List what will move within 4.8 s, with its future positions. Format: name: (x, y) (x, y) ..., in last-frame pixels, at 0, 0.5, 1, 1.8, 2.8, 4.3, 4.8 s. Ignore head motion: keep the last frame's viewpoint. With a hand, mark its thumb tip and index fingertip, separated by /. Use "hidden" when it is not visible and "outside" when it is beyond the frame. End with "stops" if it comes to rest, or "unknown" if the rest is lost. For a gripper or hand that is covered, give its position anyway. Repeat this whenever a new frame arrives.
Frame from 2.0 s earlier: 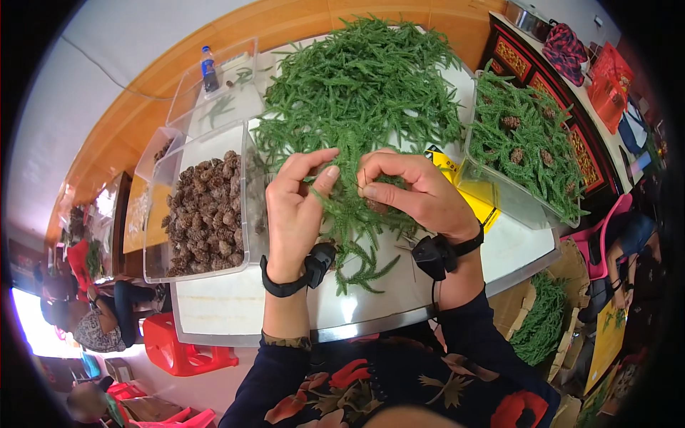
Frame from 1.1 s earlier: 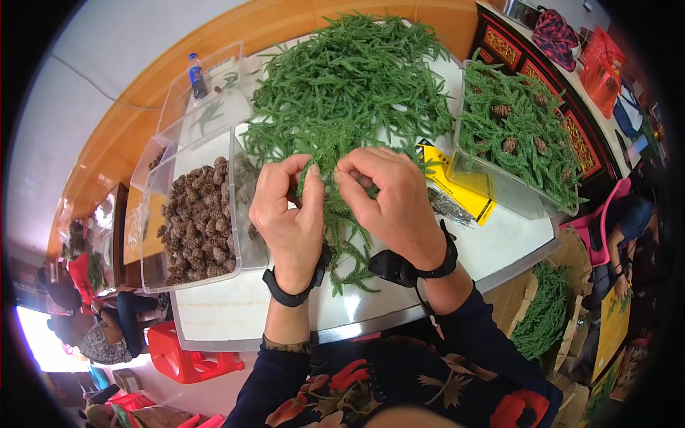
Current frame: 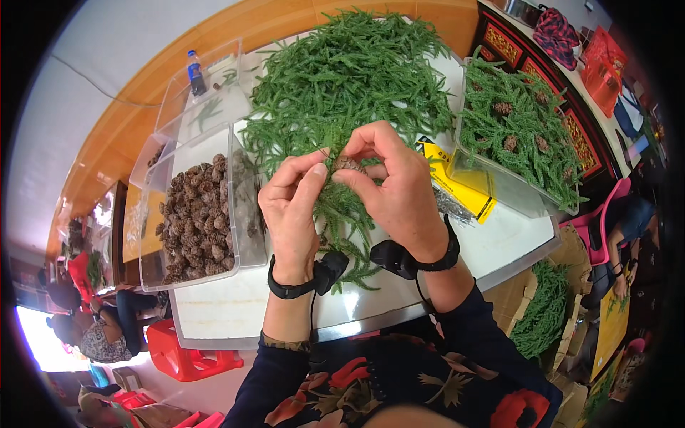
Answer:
green sprig with wired pine cone: (336, 187) (324, 188) (314, 236) (320, 297) (343, 334) (346, 303) (341, 318)
left hand: (320, 169)/(323, 156) (318, 171)/(310, 164) (311, 224)/(305, 218) (311, 278)/(305, 273) (344, 310)/(344, 310) (339, 291)/(339, 291) (335, 300)/(337, 298)
right hand: (341, 171)/(353, 149) (324, 179)/(337, 162) (316, 226)/(328, 212) (324, 279)/(324, 267) (355, 299)/(341, 307) (439, 262)/(433, 225) (447, 260)/(443, 235)

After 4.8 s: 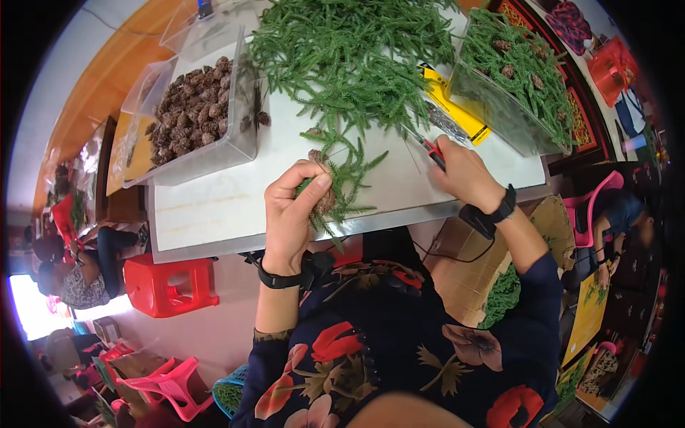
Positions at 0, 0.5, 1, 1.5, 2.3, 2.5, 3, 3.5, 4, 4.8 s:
green sprig with wired pine cone: (330, 201) (337, 242) (329, 249) (326, 203) (327, 250) (324, 251) (324, 248) (318, 202) (318, 214) (330, 246)
red-handled needle-nose pliers: (430, 150) (381, 189) (374, 191) (378, 182) (377, 199) (379, 197) (386, 198) (393, 180) (376, 193) (373, 197)
left hand: (326, 178)/(327, 178) (318, 208)/(325, 218) (316, 207)/(322, 224) (323, 183)/(323, 180) (319, 213)/(325, 218) (315, 209)/(316, 220) (317, 203)/(324, 211) (317, 182)/(315, 181) (313, 187)/(317, 189) (327, 203)/(339, 197)
right hand: (439, 174)/(437, 150) (410, 189)/(373, 166) (400, 189)/(372, 171) (401, 200)/(389, 174) (388, 203)/(365, 178) (388, 201)/(365, 176) (390, 206)/(375, 184) (393, 200)/(394, 176) (386, 201)/(378, 177) (381, 197)/(364, 178)

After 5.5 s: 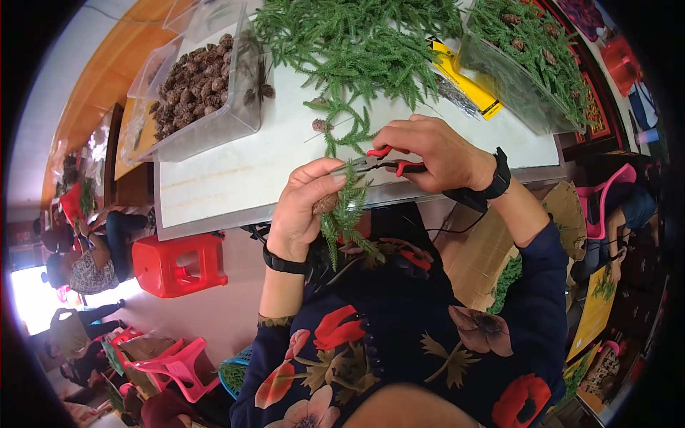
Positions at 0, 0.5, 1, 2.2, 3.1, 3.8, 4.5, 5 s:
green sprig with wired pine cone: (342, 217) (335, 192) (332, 190) (339, 192) (337, 189) (340, 190) (345, 199) (333, 208)
red-handled needle-nose pliers: (379, 163) (389, 136) (372, 160) (376, 144) (371, 156) (373, 168) (384, 163) (387, 170)
left hand: (339, 172)/(342, 168) (331, 165)/(333, 160) (322, 159)/(322, 154) (327, 159)/(334, 148) (325, 159)/(328, 152) (329, 159)/(333, 154) (336, 170)/(345, 159) (333, 172)/(354, 158)
right hand: (396, 173)/(384, 150) (398, 163)/(399, 148) (382, 179)/(390, 163) (397, 145)/(400, 138) (390, 177)/(387, 157) (385, 190)/(396, 174) (387, 187)/(396, 172) (394, 198)/(399, 180)

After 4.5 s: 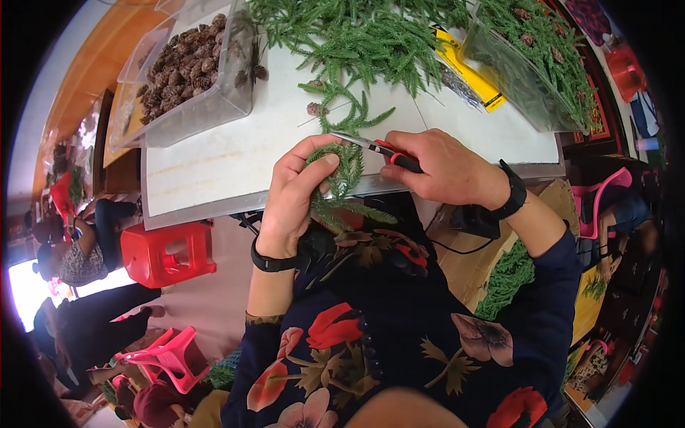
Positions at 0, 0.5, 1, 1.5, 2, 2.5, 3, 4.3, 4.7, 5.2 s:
green sprig with wired pine cone: (340, 187) (327, 197) (327, 198) (331, 194) (338, 177) (338, 183) (340, 193) (338, 195) (350, 200) (487, 84)
red-handled needle-nose pliers: (383, 150) (387, 158) (385, 160) (384, 155) (382, 149) (379, 154) (378, 163) (382, 163) (359, 142) (546, 56)
left hand: (332, 156)/(341, 144) (329, 157)/(351, 143) (328, 159)/(357, 144) (333, 155)/(360, 140) (329, 155)/(330, 136) (328, 159)/(332, 144) (328, 171)/(337, 152) (321, 167)/(333, 149) (347, 184)/(348, 153) (316, 161)/(309, 140)
right hand: (386, 175)/(396, 160) (394, 187)/(398, 169) (393, 184)/(396, 168) (391, 181)/(397, 168) (387, 176)/(396, 161) (382, 178)/(392, 168) (379, 190)/(390, 177) (378, 190)/(386, 171) (356, 169)/(354, 145) (525, 66)/(523, 64)

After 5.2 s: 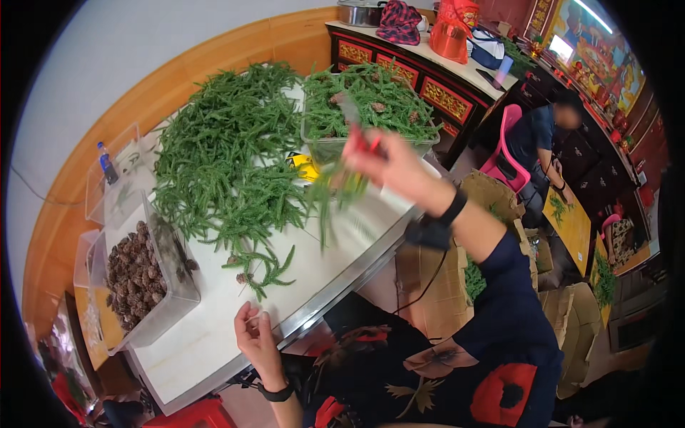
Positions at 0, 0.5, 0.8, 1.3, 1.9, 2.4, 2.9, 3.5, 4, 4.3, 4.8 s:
green sprig with wired pine cone: (337, 187) (383, 110) hidden hidden hidden hidden hidden hidden hidden hidden hidden
red-handled needle-nose pliers: (358, 133) (405, 62) (370, 124) (331, 235) (337, 234) (334, 236) (337, 235) (319, 235) (330, 228) stops
small brown pine cone with wire: (192, 264) (192, 264) (192, 264) (192, 264) (201, 262) (210, 261) (244, 265) (273, 288) (308, 298) (332, 305) (347, 299)
left hand: (265, 316)/(252, 303) (256, 314)/(248, 306) (259, 308)/(253, 303) (251, 308)/(246, 303) (198, 264)/(193, 262) (213, 264)/(191, 251) (250, 270)/(237, 259) (277, 294)/(267, 277) (314, 301)/(285, 282) (338, 309)/(309, 287) (257, 293)/(245, 288)
right hand: (347, 157)/(348, 155) (385, 68)/(386, 70) (358, 145)/(353, 138) (327, 248)/(320, 251) (333, 245)/(323, 252) (333, 250)/(323, 257) (335, 245)/(324, 254) (323, 250)/(325, 222) (307, 292)/(303, 290) (329, 291)/(318, 294) (343, 279)/(332, 281)

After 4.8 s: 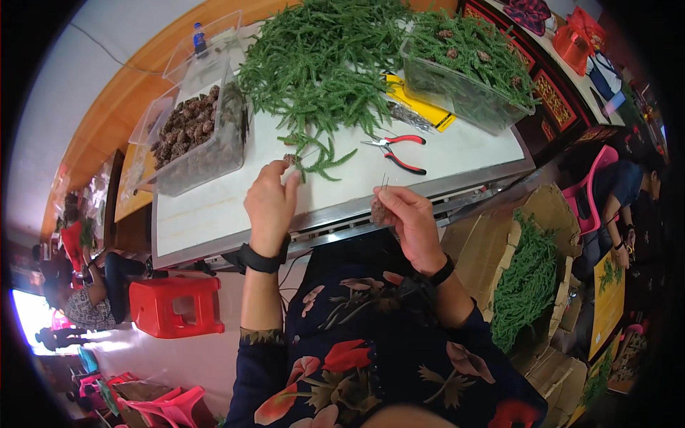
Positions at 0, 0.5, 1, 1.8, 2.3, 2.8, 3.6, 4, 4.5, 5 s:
small brown pine cone with wire: (381, 212) (353, 170) (314, 120) (318, 120) (313, 125) hidden hidden hidden hidden (325, 131)
green artificial pine sprig: (318, 158) (319, 149) (289, 120) (301, 130) (297, 136) (291, 124) (285, 127) (287, 127) (293, 127) (294, 127)
left hand: (297, 174)/(289, 166) (297, 137)/(294, 138) (277, 112)/(277, 112) (292, 125)/(291, 115) (293, 125)/(293, 120) (284, 121)/(282, 114) (283, 120)/(281, 110) (285, 121)/(284, 112) (290, 124)/(287, 115) (290, 124)/(288, 116)
right hand: (387, 192)/(376, 190) (348, 149)/(339, 154) (305, 107)/(303, 109) (312, 108)/(307, 107) (309, 110)/(304, 114) (303, 116)/(301, 114) (299, 130)/(298, 125) (300, 125)/(299, 120) (305, 120)/(306, 119) (308, 126)/(311, 126)

